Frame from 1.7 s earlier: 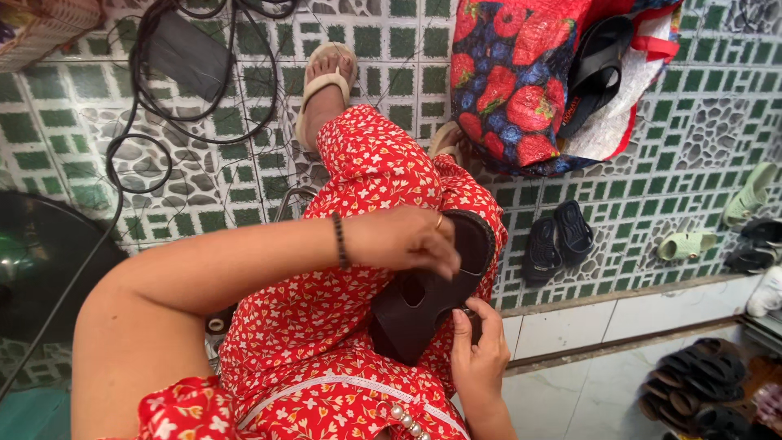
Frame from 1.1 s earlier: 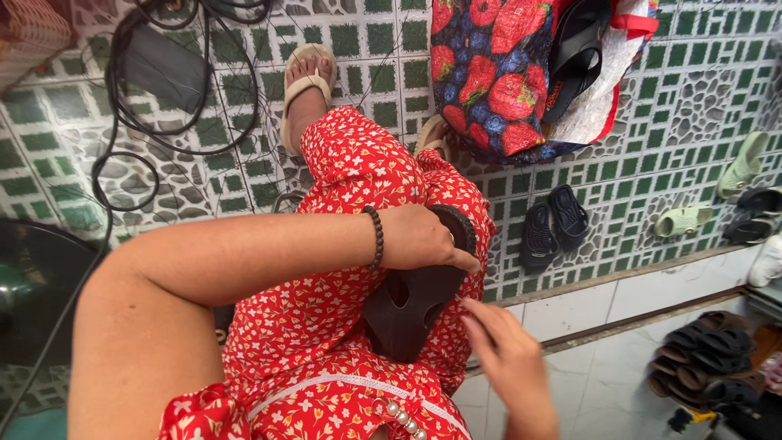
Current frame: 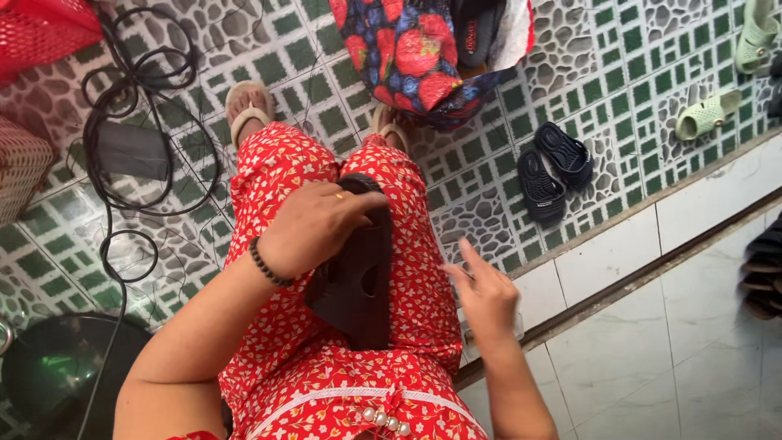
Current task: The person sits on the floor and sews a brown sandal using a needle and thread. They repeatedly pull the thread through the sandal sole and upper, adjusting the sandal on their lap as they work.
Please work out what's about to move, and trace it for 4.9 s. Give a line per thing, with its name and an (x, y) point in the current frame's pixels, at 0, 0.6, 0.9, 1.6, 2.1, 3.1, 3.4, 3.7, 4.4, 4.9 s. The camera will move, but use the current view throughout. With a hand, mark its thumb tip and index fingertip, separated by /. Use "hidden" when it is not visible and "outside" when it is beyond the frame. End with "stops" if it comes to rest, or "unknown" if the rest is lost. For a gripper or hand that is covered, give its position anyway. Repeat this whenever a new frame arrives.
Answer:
dark brown sandal: (354, 269) (359, 264) (359, 264) (359, 264) (366, 266) (371, 259) (379, 260) (380, 254) (399, 240) (377, 262)
wooden-handled sewing awl: hidden (679, 329) (424, 280) hidden hidden (402, 279) (401, 278) (402, 274) (424, 264) (394, 281)
left hand: (368, 218)/(380, 200) (252, 197)/(233, 172) (337, 238)/(350, 249) (258, 134)/(268, 149) (385, 223)/(394, 203) (315, 225)/(317, 225) (317, 212)/(330, 222) (263, 214)/(264, 222) (328, 227)/(336, 217) (361, 217)/(376, 210)
right hand: (442, 267)/(458, 247) (686, 305)/(691, 306) (398, 268)/(402, 246) (475, 270)/(466, 263) (406, 268)/(390, 247) (388, 280)/(397, 257) (388, 280)/(397, 257) (391, 279)/(397, 255) (407, 261)/(416, 240) (383, 280)/(388, 258)

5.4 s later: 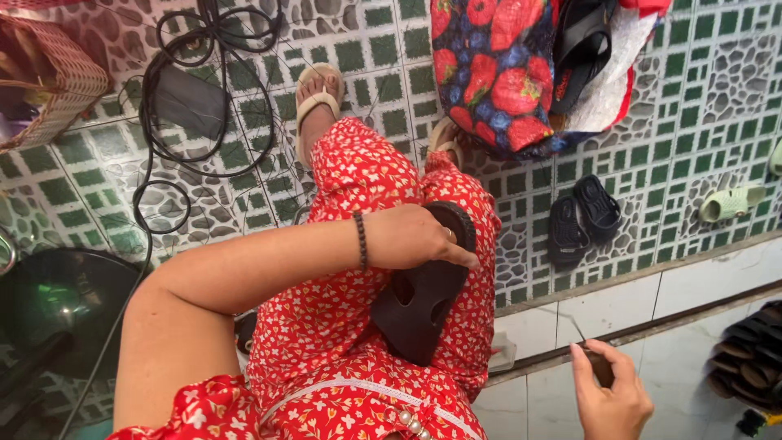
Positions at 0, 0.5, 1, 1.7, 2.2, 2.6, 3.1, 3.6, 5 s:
wooden-handled sewing awl: (591, 356) (518, 343) (517, 340) (515, 336) (542, 335) (525, 322) (504, 307) (488, 308) hidden
left hand: (433, 241)/(480, 260) (447, 237)/(468, 219) (256, 149)/(279, 150) (499, 282)/(511, 279) (407, 176)/(408, 189) (475, 267)/(490, 253) (480, 268)/(488, 252) (474, 260)/(490, 237) (445, 229)/(479, 225)
right hand: (564, 348)/(573, 341) (496, 330)/(509, 320) (543, 323)/(545, 317) (500, 334)/(480, 329) (550, 319)/(544, 309) (484, 307)/(478, 288) (494, 317)/(484, 289) (476, 313)/(477, 291) (537, 334)/(545, 303)

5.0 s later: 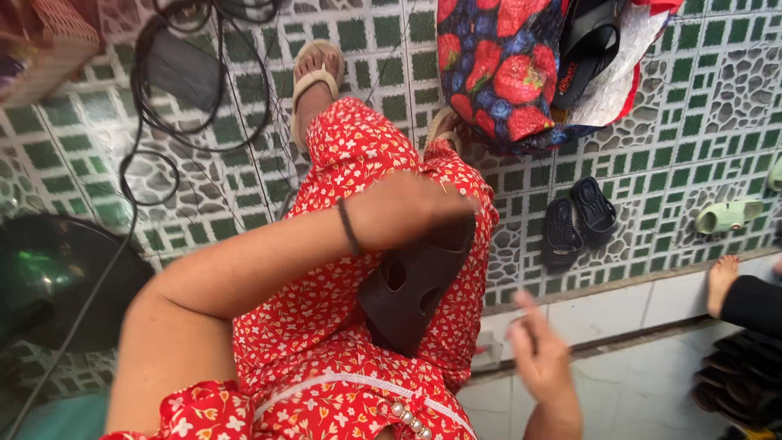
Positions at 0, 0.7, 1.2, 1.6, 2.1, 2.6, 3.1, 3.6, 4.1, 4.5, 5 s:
wooden-handled sewing awl: hidden hidden (664, 399) (486, 319) (486, 288) (474, 291) (476, 287) (478, 288) (479, 289) (479, 287) (517, 311)
thin black thread: hidden hidden (628, 369) (575, 297) (508, 206) (451, 187) (442, 180) (441, 179) hidden hidden hidden
left hand: (437, 211)/(472, 208) (449, 230)/(466, 220) (327, 158)/(316, 124) (477, 269)/(491, 270) (515, 142)/(521, 142) (415, 158)/(427, 158) (400, 153)/(413, 152) (396, 151)/(411, 151) (394, 146)/(408, 146) (394, 146)/(408, 146) (364, 160)/(365, 164)
right hand: (524, 326)/(534, 296) (486, 290)/(517, 269) (711, 386)/(702, 378) (465, 304)/(460, 300) (484, 260)/(470, 264) (481, 256)/(470, 262) (491, 249)/(480, 254) (493, 250)/(484, 255) (495, 250)/(482, 255) (493, 248)/(483, 255) (554, 269)/(539, 267)

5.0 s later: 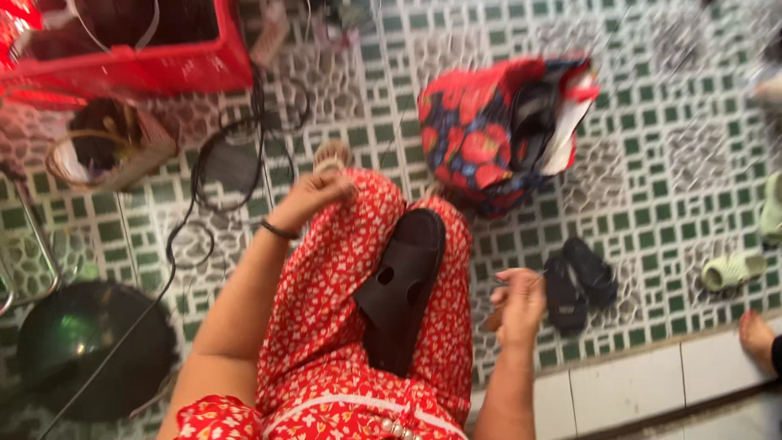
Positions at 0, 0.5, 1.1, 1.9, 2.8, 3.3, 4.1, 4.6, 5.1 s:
wooden-handled sewing awl: (496, 318) (472, 301) (438, 279) (431, 284) (490, 332) (478, 315) (458, 288) hidden hidden
left hand: (353, 184)/(354, 189) (420, 262)/(421, 239) (415, 248)/(418, 244) (402, 237)/(444, 235) (420, 233)/(434, 214) (254, 150)/(251, 129) (451, 187)/(457, 194) (350, 175)/(353, 174) (434, 252)/(438, 239)
right hand: (520, 274)/(508, 275) (447, 285)/(437, 266) (430, 279)/(432, 266) (422, 283)/(427, 268) (467, 313)/(468, 300) (565, 341)/(578, 314) (458, 268)/(453, 281) (485, 274)/(475, 272) (446, 273)/(435, 262)

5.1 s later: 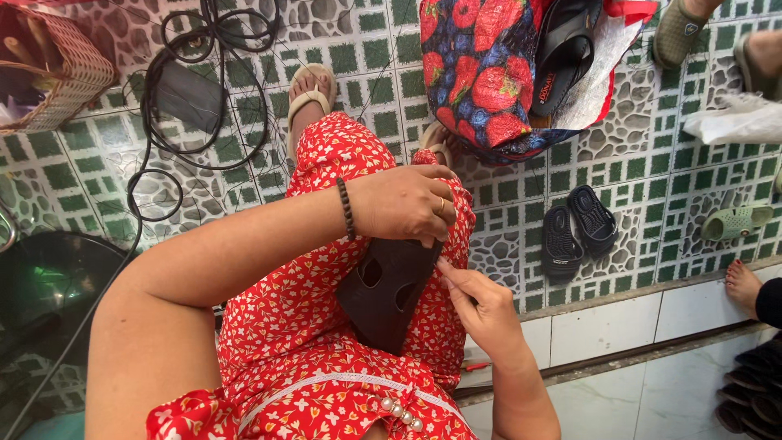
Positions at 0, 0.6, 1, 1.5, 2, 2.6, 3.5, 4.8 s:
wooden-handled sewing awl: hidden (470, 297) (457, 294) (439, 284) (469, 306) (505, 333) hidden (513, 305)
left hand: (436, 252)/(441, 234) (447, 244)/(440, 236) (428, 229)/(427, 219) (361, 286)/(367, 289) (384, 228)/(437, 235) (378, 182)/(423, 173) (267, 102)/(277, 92) (378, 120)/(379, 133)
right hand: (449, 279)/(437, 264) (453, 301)/(451, 278) (440, 294)/(441, 270) (429, 286)/(435, 268) (419, 282)/(430, 268) (490, 310)/(484, 288) (464, 287)/(471, 269) (532, 284)/(516, 279)

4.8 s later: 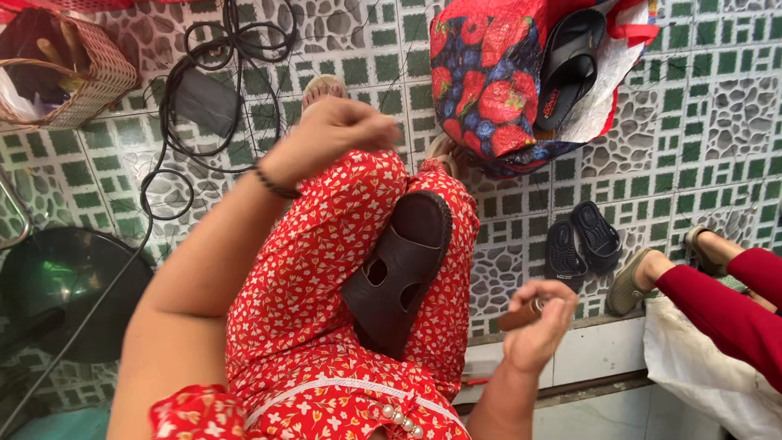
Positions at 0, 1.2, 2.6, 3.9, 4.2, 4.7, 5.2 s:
dark brown sandal: (398, 269) (396, 271) (390, 269) (393, 266) (386, 258) (392, 266) (394, 268)
wooden-handled sewing awl: (523, 314) hidden (550, 304) (652, 375) (484, 286) (440, 291) hidden
left hand: (394, 128)/(393, 141) (396, 218)/(387, 218) (376, 212)/(424, 223) unknown
right hand: (542, 293)/(526, 289) (435, 292)/(438, 266) (536, 299)/(532, 307) (655, 349)/(636, 344) (484, 263)/(488, 247) (451, 257)/(439, 258) (455, 273)/(447, 254)

